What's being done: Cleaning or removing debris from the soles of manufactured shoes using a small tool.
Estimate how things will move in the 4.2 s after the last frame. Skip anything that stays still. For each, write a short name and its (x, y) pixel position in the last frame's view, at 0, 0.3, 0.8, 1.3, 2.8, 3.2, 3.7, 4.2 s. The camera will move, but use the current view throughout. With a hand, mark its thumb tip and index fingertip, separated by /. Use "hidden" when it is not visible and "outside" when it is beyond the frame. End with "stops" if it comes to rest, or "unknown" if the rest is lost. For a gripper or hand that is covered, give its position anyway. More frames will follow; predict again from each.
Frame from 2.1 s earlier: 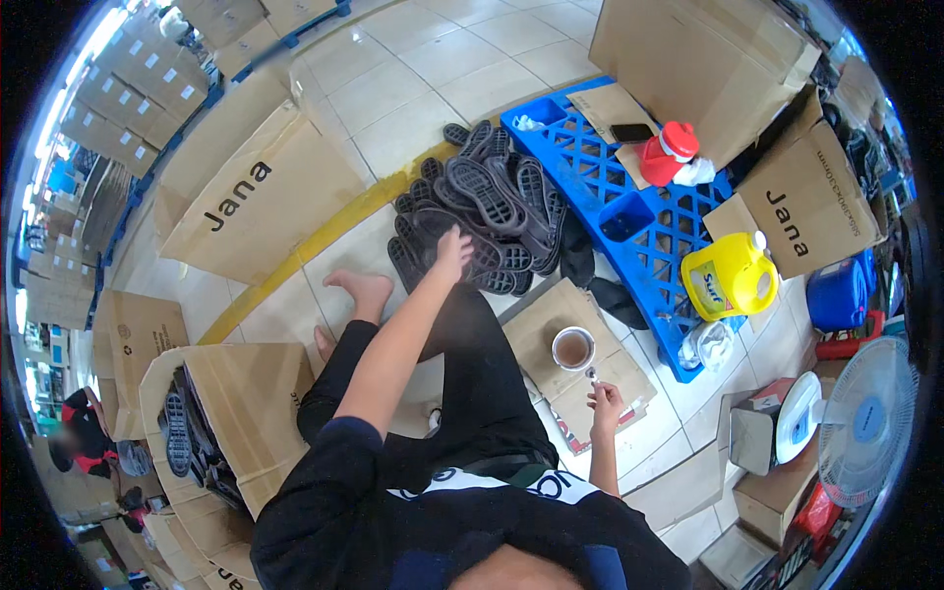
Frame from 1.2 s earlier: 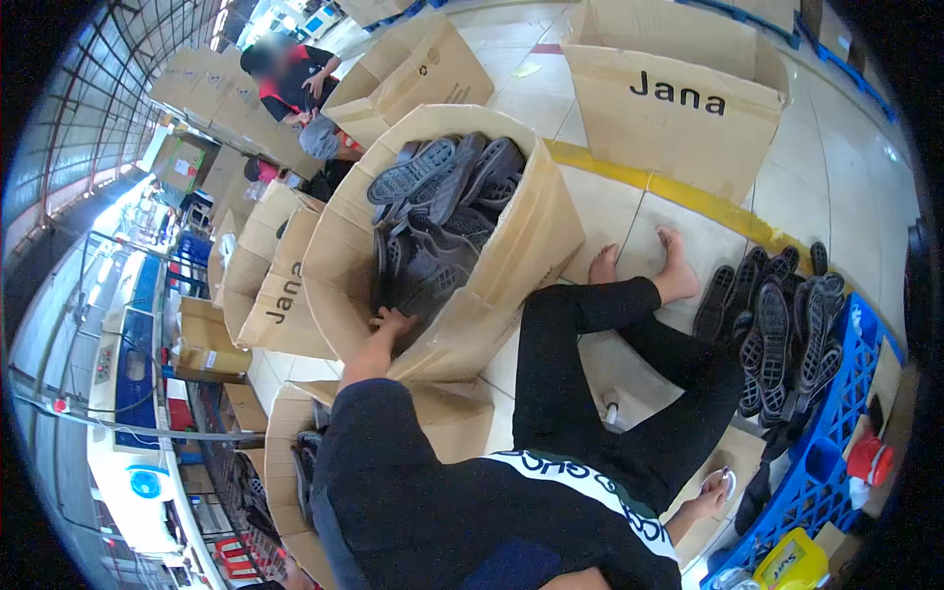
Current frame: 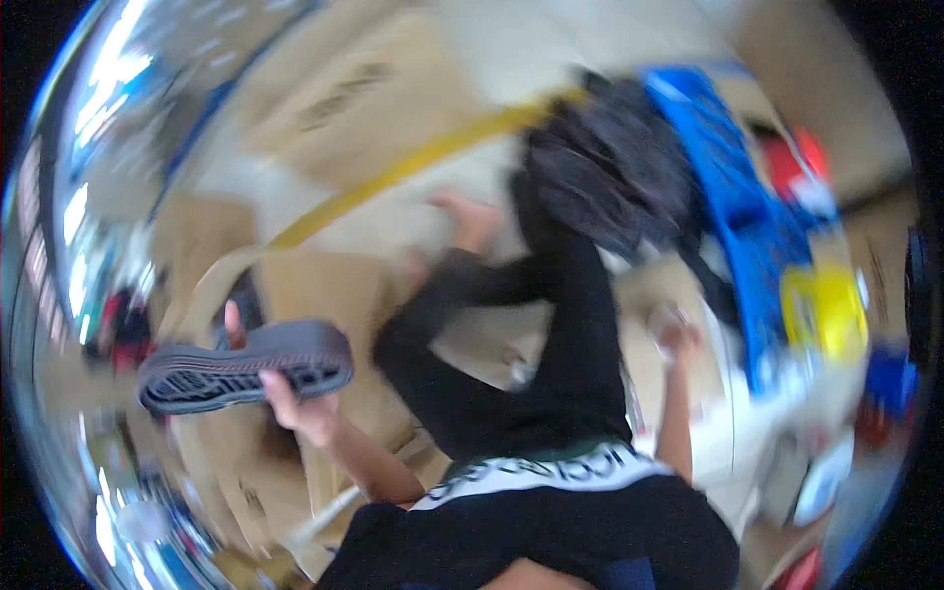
small metal clip tool with swab: (674, 319) (687, 342) (679, 348) (689, 358) (729, 334) (673, 263) (445, 253) (442, 248)
dark rubber shoe sole: (245, 369) (524, 283) (530, 311) (502, 312) (496, 319) (497, 319) (462, 304) (477, 302)
left hand: (275, 351)/(246, 293) (535, 319)/(541, 306) (532, 337)/(537, 326) (504, 339)/(509, 323) (499, 347)/(506, 328) (483, 333)/(519, 328) (449, 326)/(485, 306) (467, 330)/(492, 305)
right hand: (694, 336)/(688, 338) (691, 338)/(691, 340) (683, 347)/(685, 348) (697, 364)/(698, 365) (730, 344)/(731, 344) (679, 276)/(669, 276) (466, 244)/(462, 261) (466, 236)/(461, 252)

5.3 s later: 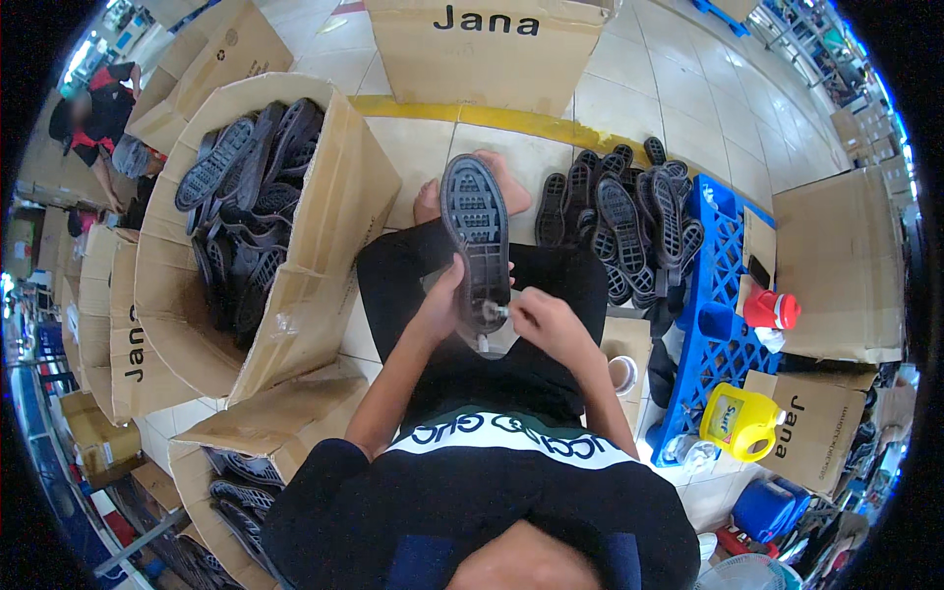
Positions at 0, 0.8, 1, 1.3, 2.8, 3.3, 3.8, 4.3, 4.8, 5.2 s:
small metal clip tool with swab: (496, 311) (498, 168) (504, 171) (513, 200) (487, 231) (509, 290) (544, 306) (626, 328) (630, 378) (630, 358)
dark rubber shoe sole: (476, 242) (492, 251) (495, 253) (490, 246) (482, 224) (475, 217) (518, 229) (604, 240) (673, 202) (673, 202)
left hand: (454, 251)/(498, 252) (471, 261)/(511, 261) (474, 260)/(511, 262) (476, 257)/(507, 257) (460, 239)/(496, 236) (454, 226)/(498, 221) (498, 232)/(535, 237) (595, 227)/(609, 245) (621, 215)/(620, 225) (409, 279)/(419, 261)
right hand: (514, 315)/(515, 308) (521, 195)/(518, 176) (525, 198)/(521, 180) (529, 220)/(529, 204) (511, 258)/(504, 242) (534, 308)/(536, 297) (563, 333)/(559, 319) (626, 344)/(632, 340) (629, 384)/(627, 383) (636, 367)/(630, 359)

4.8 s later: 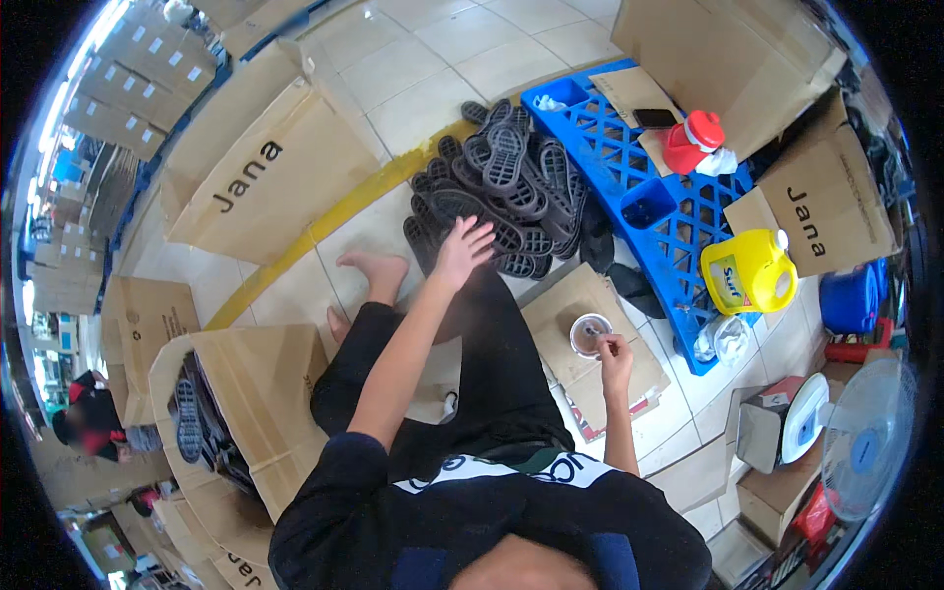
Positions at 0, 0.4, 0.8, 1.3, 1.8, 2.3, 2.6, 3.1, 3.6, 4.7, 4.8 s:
small metal clip tool with swab: (596, 335) (593, 309) (540, 267) (623, 300) (560, 285) (599, 291) (608, 322) (589, 333) (627, 344) (629, 349) (633, 349)
dark rubber shoe sole: hidden hidden hidden (266, 452) (252, 486) (171, 507) (300, 399) (415, 367) (392, 385) stops
left hand: (459, 218)/(476, 218) (324, 422)/(325, 403) (232, 477)/(227, 476) (289, 458)/(264, 469) (271, 499)/(265, 506) (168, 509)/(171, 494) (301, 409)/(315, 393) (420, 375)/(425, 361) (391, 389)/(397, 376) unknown
right hand: (599, 341)/(598, 340) (605, 312)/(595, 310) (558, 276)/(547, 273) (639, 315)/(629, 302) (572, 296)/(562, 289) (610, 295)/(607, 292) (614, 323)/(617, 321) (592, 334)/(595, 333) (629, 342)/(634, 344) (631, 350)/(633, 353) (634, 350)/(637, 353)

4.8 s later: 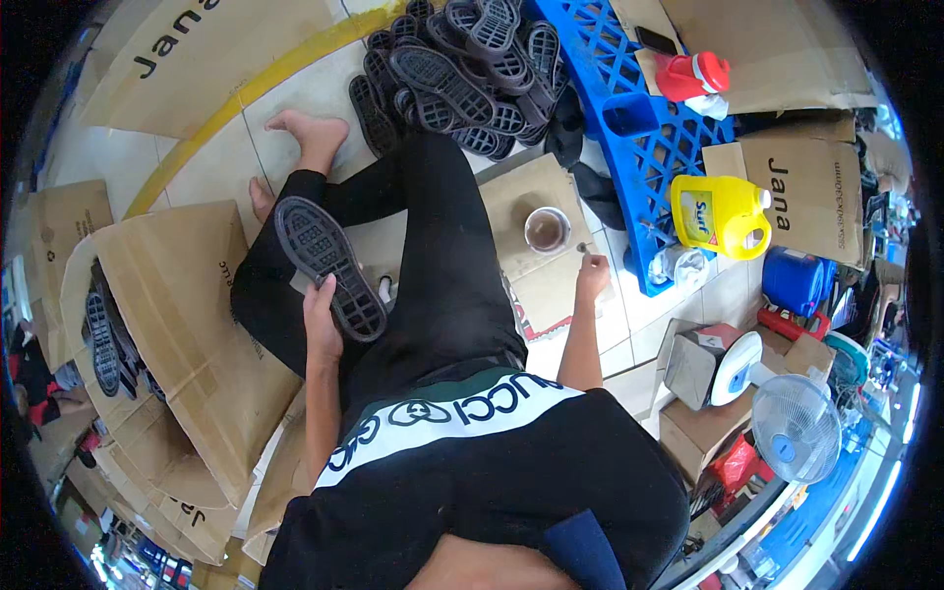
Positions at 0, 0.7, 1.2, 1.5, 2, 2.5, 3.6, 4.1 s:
small metal clip tool with swab: (584, 251) (518, 146) (221, 245) (213, 211) (215, 226) (290, 308) (182, 207) (270, 245)
dark rubber shoe sole: (330, 268) (303, 264) (241, 277) (245, 276) (253, 280) (225, 275) (229, 288) (221, 281)
left hand: (329, 276)/(335, 259) (318, 271)/(339, 240) (257, 289)/(278, 237) (265, 286)/(281, 234) (273, 295)/(291, 238) (238, 287)/(270, 242) (240, 304)/(278, 237) (238, 286)/(251, 231)
right hand: (586, 253)/(587, 256) (528, 156)/(519, 157) (234, 217)/(234, 230) (231, 196)/(231, 208) (229, 217)/(234, 217) (309, 306)/(304, 294) (217, 209)/(197, 205) (299, 251)/(288, 244)

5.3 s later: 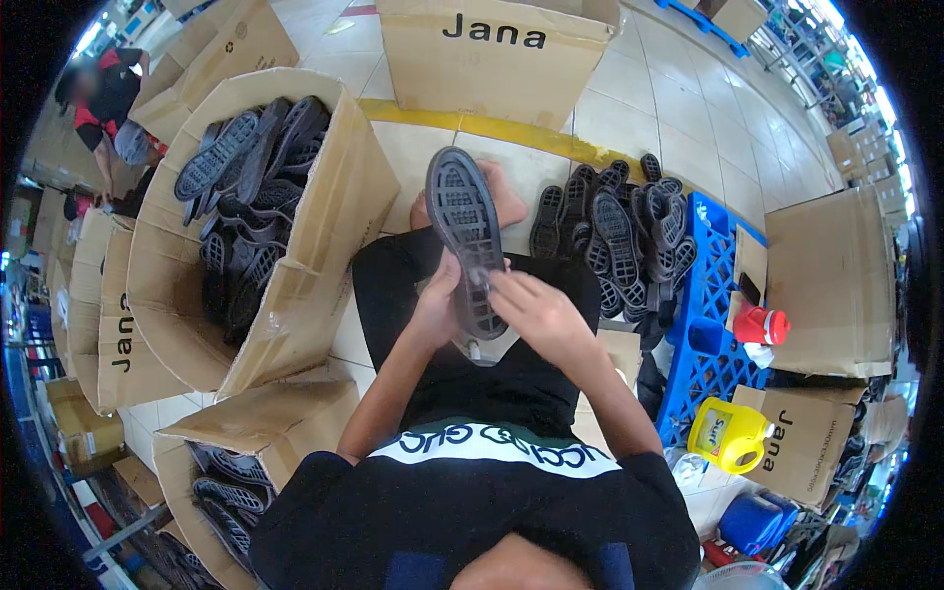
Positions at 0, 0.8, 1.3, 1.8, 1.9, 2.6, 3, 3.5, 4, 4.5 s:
small metal clip tool with swab: (485, 279) (493, 324) (531, 330) (572, 330) (576, 333) (582, 334) (611, 341) (616, 349) (619, 392) (607, 396)
dark rubber shoe sole: (468, 242) (460, 232) (523, 239) (616, 227) (607, 229) stops
dark rubber shoe sole: hidden hidden hidden hidden hidden hidden hidden (245, 222) (220, 202) (319, 338)
left hand: (449, 251)/(474, 232) (443, 241)/(473, 226) (474, 238)/(506, 247) (581, 223)/(584, 230) (576, 230)/(576, 236) (532, 268)/(529, 264) (253, 288)/(270, 271) (267, 223)/(240, 222) (226, 183)/(223, 169) (313, 244)/(318, 248)
right hand: (509, 314)/(500, 297) (522, 344)/(516, 333) (537, 344)/(540, 335) (582, 343)/(581, 341) (585, 345)/(583, 342) (593, 343)/(589, 340) (607, 349)/(608, 342) (621, 360)/(616, 352) (633, 406)/(630, 398) (612, 398)/(613, 400)

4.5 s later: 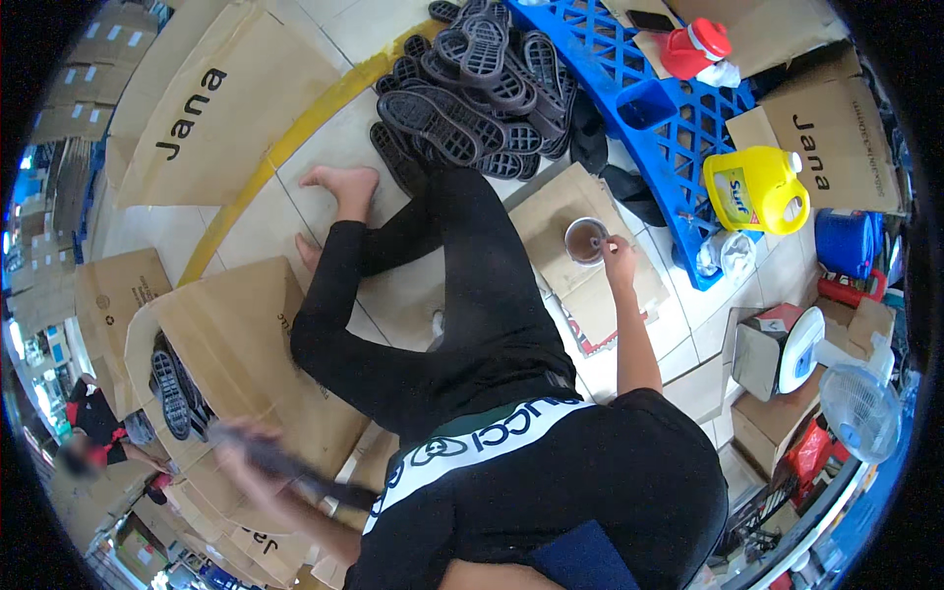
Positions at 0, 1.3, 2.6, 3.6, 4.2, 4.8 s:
small metal clip tool with swab: (602, 243) (552, 197) (319, 342) (237, 307) (280, 291) (371, 357)
dark rubber shoe sole: (291, 466) (375, 388) (325, 335) (323, 333) (316, 332) (278, 336)
left hand: (228, 428)/(239, 418) (323, 373)/(355, 341) (260, 345)/(286, 283) (263, 339)/(300, 287) (258, 332)/(290, 287) (240, 364)/(250, 300)
right hand: (607, 243)/(611, 242) (563, 209)/(553, 210) (327, 328)/(322, 323) (272, 298)/(243, 303) (303, 294)/(287, 290) (394, 354)/(379, 350)

